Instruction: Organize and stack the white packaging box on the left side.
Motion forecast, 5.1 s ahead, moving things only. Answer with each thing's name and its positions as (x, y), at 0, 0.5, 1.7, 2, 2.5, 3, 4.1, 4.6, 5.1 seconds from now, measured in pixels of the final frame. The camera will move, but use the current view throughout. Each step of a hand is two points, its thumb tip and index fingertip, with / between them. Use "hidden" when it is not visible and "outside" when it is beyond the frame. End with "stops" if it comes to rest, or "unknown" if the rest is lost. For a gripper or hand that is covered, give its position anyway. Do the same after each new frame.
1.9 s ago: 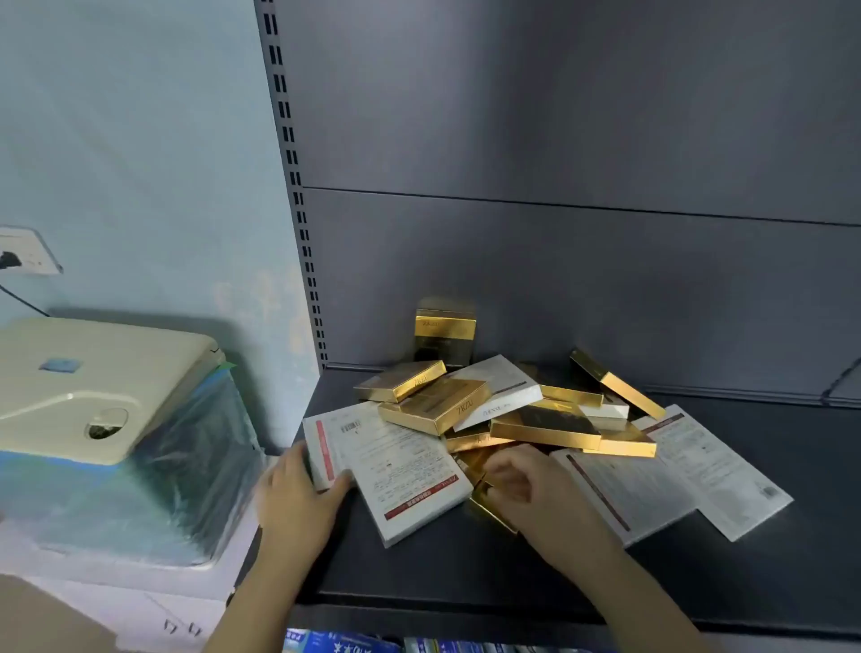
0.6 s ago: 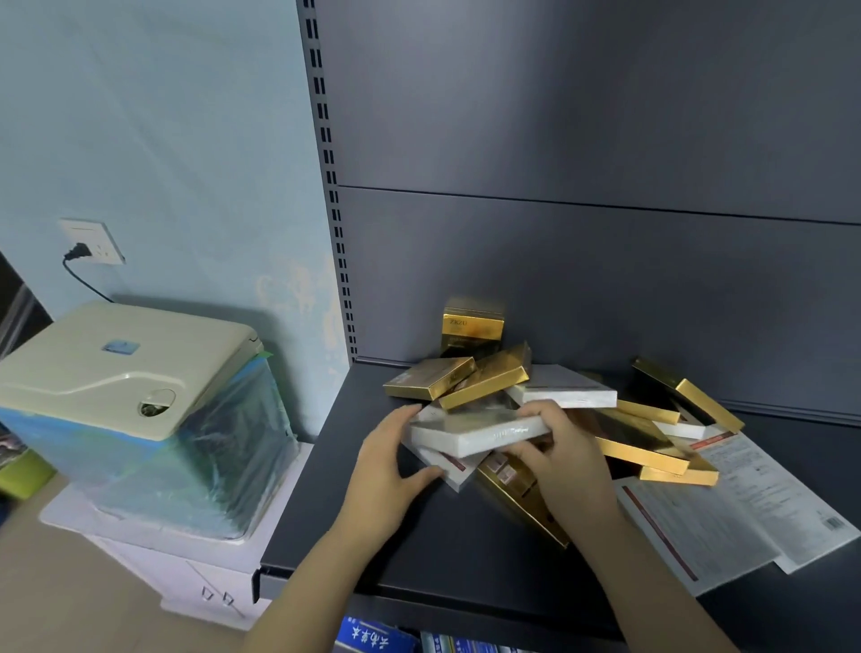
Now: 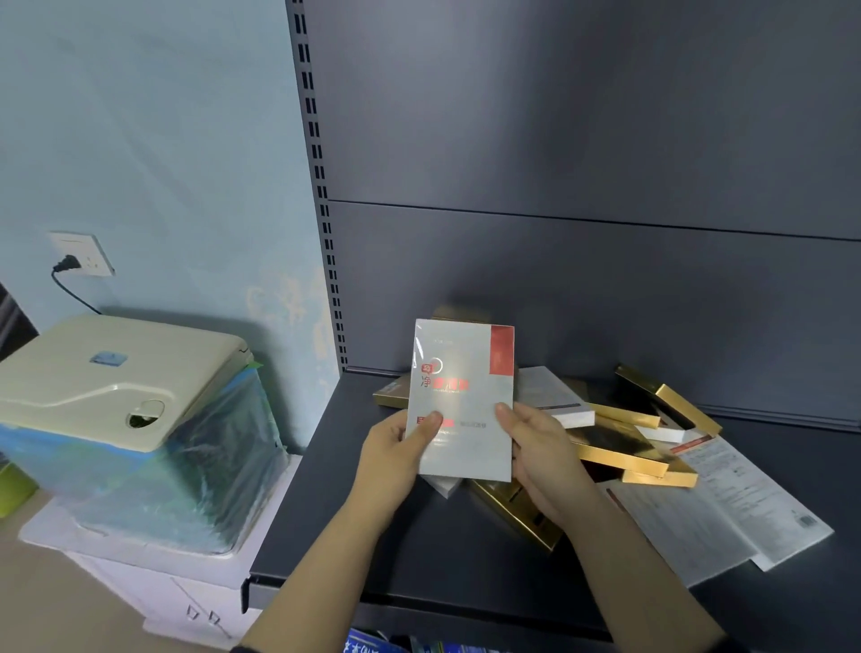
white box with red corner: (461, 399) (441, 406) (349, 484) (334, 478) (334, 478) (334, 478) (334, 478) (334, 478) hidden
white box with red corner: (444, 485) (444, 485) (428, 432) (445, 449) (436, 458) (436, 510) (523, 542) stops
white box with red corner: (552, 394) (552, 394) (552, 394) (552, 394) (552, 394) (552, 394) (546, 399) (534, 432) (363, 476)
left hand: (438, 412)/(448, 423) (409, 413)/(429, 434) (301, 476)/(304, 470) (361, 457)/(344, 402) (392, 429)/(410, 451) (386, 477)/(395, 452) (464, 491)/(473, 464) (477, 444)/(481, 428) (323, 474)/(327, 493)
right hand: (491, 401)/(482, 397) (479, 404)/(463, 394) (455, 473)/(455, 444) (487, 385)/(483, 378) (496, 388)/(484, 391) (487, 544)/(476, 513) (548, 395)/(531, 379) (547, 341)/(539, 328) (679, 428)/(670, 416)

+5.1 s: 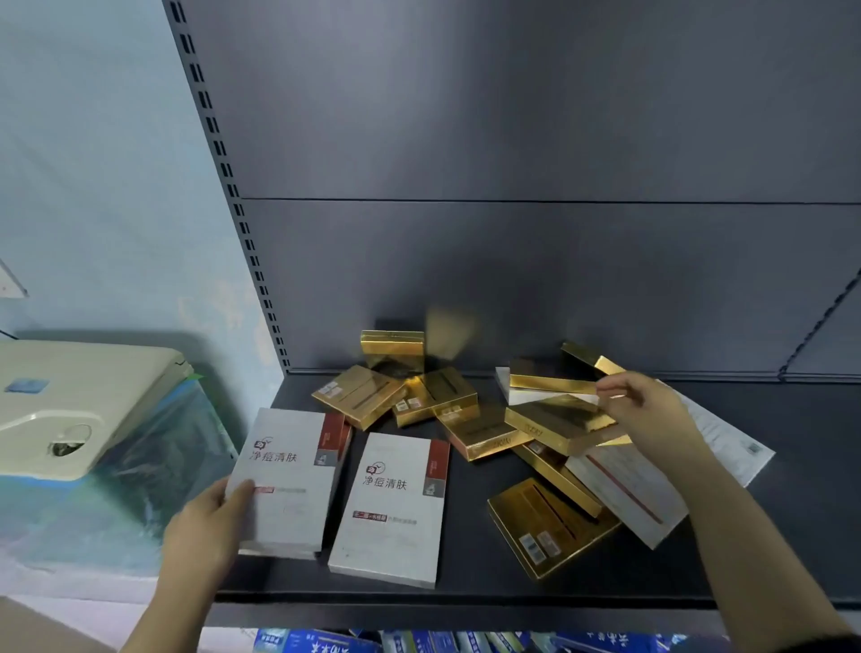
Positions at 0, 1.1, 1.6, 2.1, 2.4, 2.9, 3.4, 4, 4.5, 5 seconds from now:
white box with red corner: (632, 487) (693, 448) (531, 432) (403, 495) (398, 503) (393, 496) stops
white box with red corner: (727, 444) (727, 444) (727, 444) (727, 444) (727, 444) (681, 420) (710, 414) (547, 376) (434, 397) (282, 473)
left hand: (253, 481)/(262, 499) (488, 496)/(491, 446) (468, 422)/(481, 414) (365, 470)/(361, 445) (381, 508)/(373, 482) (376, 504)/(372, 480) (371, 516)/(372, 486) (498, 418)/(492, 393) (414, 406)/(407, 390) (241, 466)/(259, 482)
right hand: (602, 396)/(593, 386) (699, 415)/(703, 426) (568, 363)/(551, 379) (431, 478)/(428, 445) (428, 489)/(436, 433) (661, 454)/(717, 428) (702, 418)/(710, 429) (584, 366)/(524, 361) (462, 401)/(455, 387) (376, 530)/(403, 455)

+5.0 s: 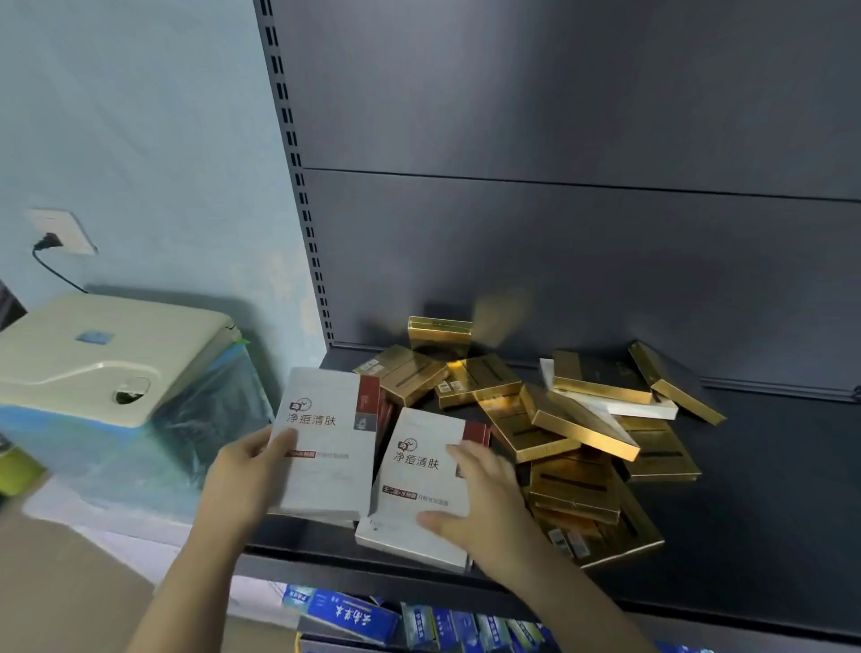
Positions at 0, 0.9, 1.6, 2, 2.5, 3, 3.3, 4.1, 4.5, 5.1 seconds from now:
white box with red corner: (612, 403) (658, 403) (710, 405) (599, 347) (526, 352) (471, 348) (457, 380) (431, 477) (429, 478) (425, 459)
left hand: (291, 431)/(307, 448) (535, 391)/(533, 377) (566, 407)/(561, 390) (554, 380)/(534, 341) (484, 348)/(489, 355) (409, 367)/(416, 352) (443, 391)/(397, 344) (408, 459)/(393, 433) (401, 480)/(389, 425) (307, 465)/(316, 426)
right hand: (418, 508)/(447, 437) (548, 377)/(536, 373) (626, 386)/(619, 361) (611, 312)/(604, 297) (565, 284)/(564, 273) (529, 360)/(527, 343) (473, 442)/(487, 414) (455, 465)/(471, 442) (393, 580)/(460, 445) (411, 517)/(458, 439)

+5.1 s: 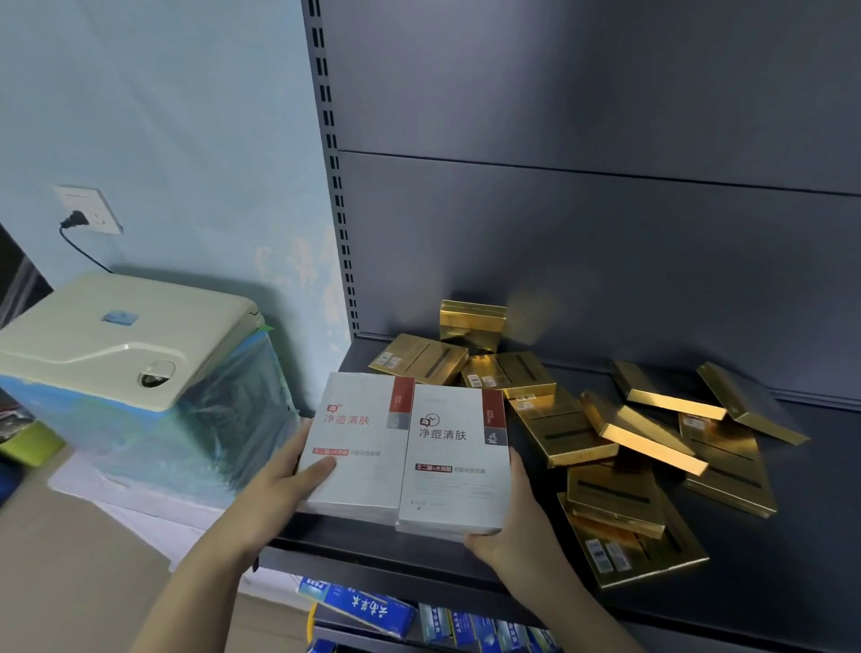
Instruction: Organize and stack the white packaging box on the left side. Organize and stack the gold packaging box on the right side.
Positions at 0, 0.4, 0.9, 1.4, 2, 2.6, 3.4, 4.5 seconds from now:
gold and black 377 box: (643, 434) (643, 434) (633, 430) (738, 403) (698, 428) (625, 409) (546, 394) (597, 414)
gold and black 377 box: (615, 497) (615, 497) (615, 497) (615, 497) (615, 497) (615, 497) (678, 428) (650, 441)
left hand: (337, 461)/(346, 421) (359, 414)/(350, 376) (620, 464)/(616, 415) (752, 434)/(723, 412) (676, 415)/(679, 398) (600, 394)/(598, 391) (523, 385)/(534, 396) (650, 426)/(616, 397)
right hand: (442, 518)/(490, 440) (481, 517)/(519, 425) (661, 459)/(655, 414) (781, 420)/(750, 410) (725, 478)/(729, 425) (673, 443)/(687, 382) (704, 394)/(696, 403) (684, 396)/(664, 400)

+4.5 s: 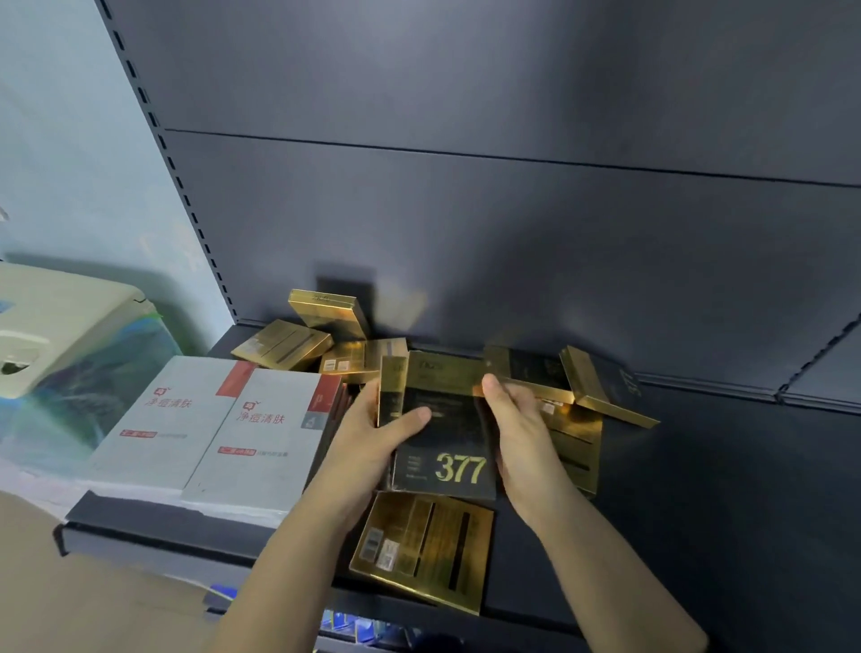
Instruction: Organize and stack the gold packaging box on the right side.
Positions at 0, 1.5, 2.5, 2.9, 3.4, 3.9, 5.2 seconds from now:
gold and black 377 box: (444, 424) (451, 427) (455, 441) (444, 455) (472, 467) (472, 467) hidden
gold and black 377 box: (424, 549) (560, 412) (534, 510) (532, 513) (565, 508) stops
gold and black 377 box: (400, 411) (400, 411) (400, 411) (400, 411) (400, 411) (416, 395) (506, 381)
left hand: (429, 408)/(416, 380) (431, 409)/(425, 377) (441, 420)/(473, 441) (486, 476)/(414, 416) (429, 422)/(395, 396) (452, 419)/(393, 379) (440, 338)/(449, 345)
right hand: (477, 378)/(478, 383) (569, 399)/(553, 384) (482, 428)/(477, 421) (534, 388)/(533, 378) (550, 403)/(545, 398) (546, 409)/(537, 403) (515, 424)/(534, 369)

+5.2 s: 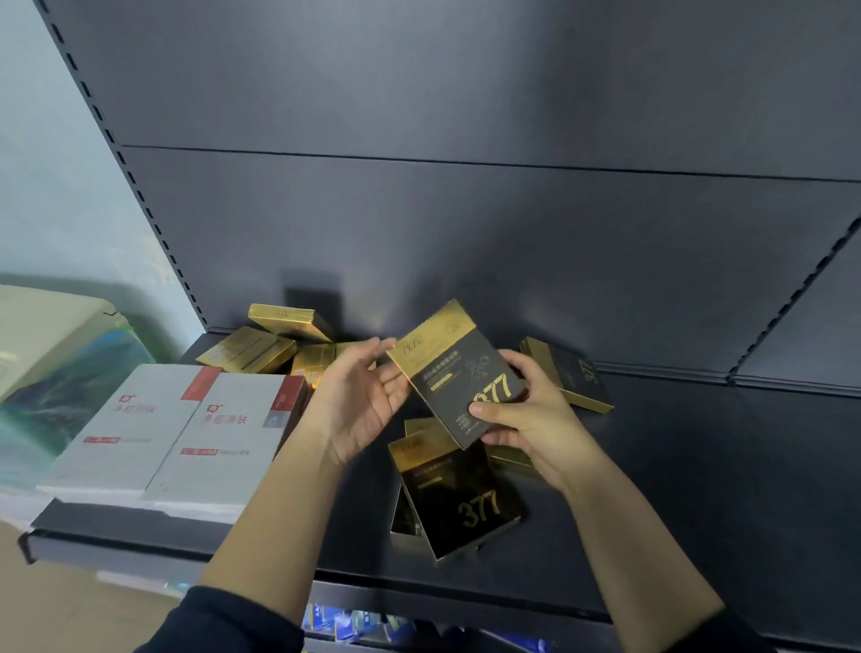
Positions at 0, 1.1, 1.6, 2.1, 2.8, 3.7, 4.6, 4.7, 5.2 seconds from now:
gold and black 377 box: (455, 373) (429, 477) (398, 452) (415, 455) stops
gold and black 377 box: (569, 374) (569, 374) (569, 374) (544, 368) (497, 342) (504, 404) (413, 350) (412, 349) (432, 350)
gold and black 377 box: (511, 455) (511, 455) (511, 455) (511, 455) (511, 455) (511, 455) (540, 378) (540, 358) (522, 354)
left hand: (386, 333)/(402, 341) (406, 448)/(420, 433) (374, 427)/(401, 425) (386, 362)/(385, 350) (471, 325)/(474, 332) (476, 372)/(482, 368) (403, 362)/(393, 342) (404, 360)/(394, 336) (425, 357)/(419, 329)
right hand: (464, 413)/(485, 361) (445, 474)/(448, 463) (403, 456)/(416, 436) (540, 393)/(574, 359) (536, 347)/(515, 336) (504, 318)/(502, 309) (571, 363)/(525, 371) (576, 347)/(517, 345) (538, 357)/(512, 333)

